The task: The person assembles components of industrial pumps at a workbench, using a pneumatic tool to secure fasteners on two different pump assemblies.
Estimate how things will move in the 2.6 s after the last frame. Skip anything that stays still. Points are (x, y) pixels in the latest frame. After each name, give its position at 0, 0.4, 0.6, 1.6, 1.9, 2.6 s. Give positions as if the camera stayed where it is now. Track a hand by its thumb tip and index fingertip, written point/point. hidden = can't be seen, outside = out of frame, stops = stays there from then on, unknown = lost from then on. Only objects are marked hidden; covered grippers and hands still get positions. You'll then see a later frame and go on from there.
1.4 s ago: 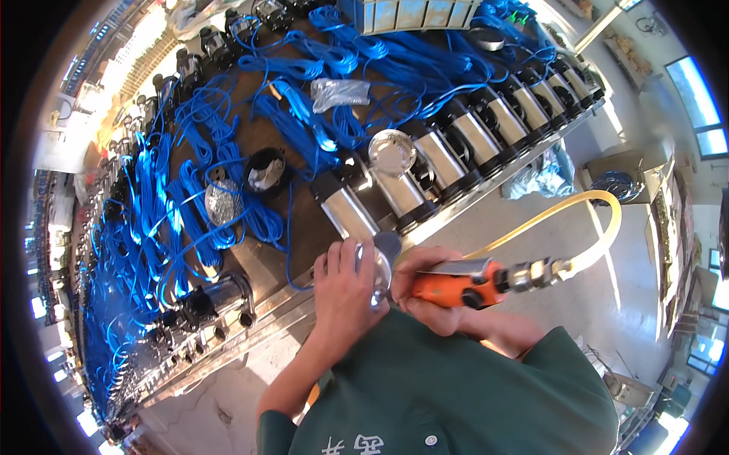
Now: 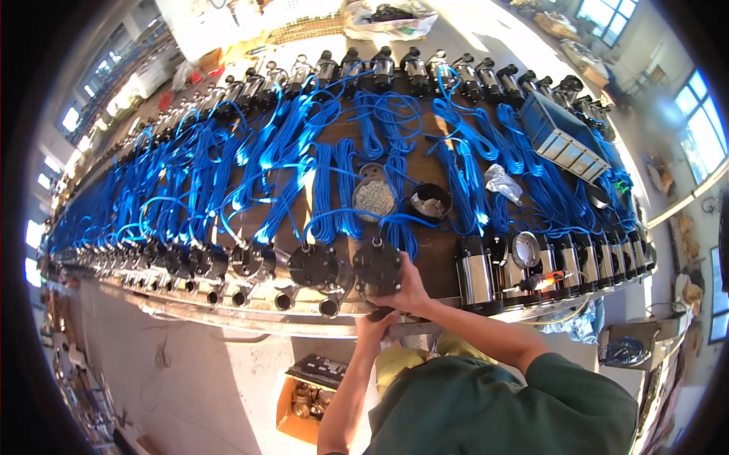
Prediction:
steel pump with black ends and blue cable: (377, 272) (373, 277) (377, 254) hidden hidden hidden
black round parts bowl: (431, 202) (428, 203) (427, 206) (602, 246) (600, 228) (632, 250)
round metal dish of screws: (374, 199) (374, 199) hidden hidden hidden (580, 196)
left hand: (389, 315)/(388, 316) (392, 308)/(378, 304) (419, 193)/(402, 173) (397, 186)/(382, 140) (476, 185)/(466, 138) (575, 217)/(577, 182)
right hand: (372, 298)/(388, 257) (437, 222)/(446, 217) (428, 225)/(432, 230) (603, 260)/(600, 262) (602, 240)/(602, 238) (635, 266)/(633, 263)

